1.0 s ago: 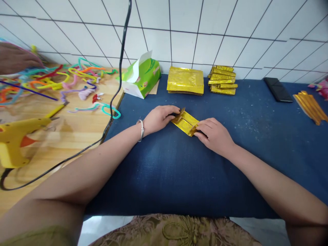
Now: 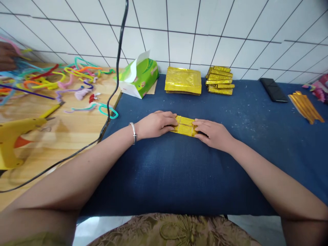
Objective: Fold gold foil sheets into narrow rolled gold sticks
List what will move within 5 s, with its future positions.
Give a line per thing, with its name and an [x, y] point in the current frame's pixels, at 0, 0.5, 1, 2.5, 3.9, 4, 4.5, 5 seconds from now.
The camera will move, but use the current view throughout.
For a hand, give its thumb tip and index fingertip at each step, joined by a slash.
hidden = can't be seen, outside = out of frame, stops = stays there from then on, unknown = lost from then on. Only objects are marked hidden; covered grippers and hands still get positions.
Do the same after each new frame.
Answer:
left hand: [173, 128]/[179, 127] [175, 129]/[179, 126] [174, 132]/[179, 131] [172, 129]/[174, 129] [173, 126]/[173, 124] [173, 125]/[173, 125] [172, 126]/[177, 127] [166, 129]/[175, 129]
right hand: [197, 135]/[195, 133] [199, 132]/[196, 129] [205, 132]/[195, 129] [198, 131]/[194, 130] [197, 127]/[198, 126] [197, 128]/[198, 126] [196, 130]/[187, 131] [201, 131]/[191, 132]

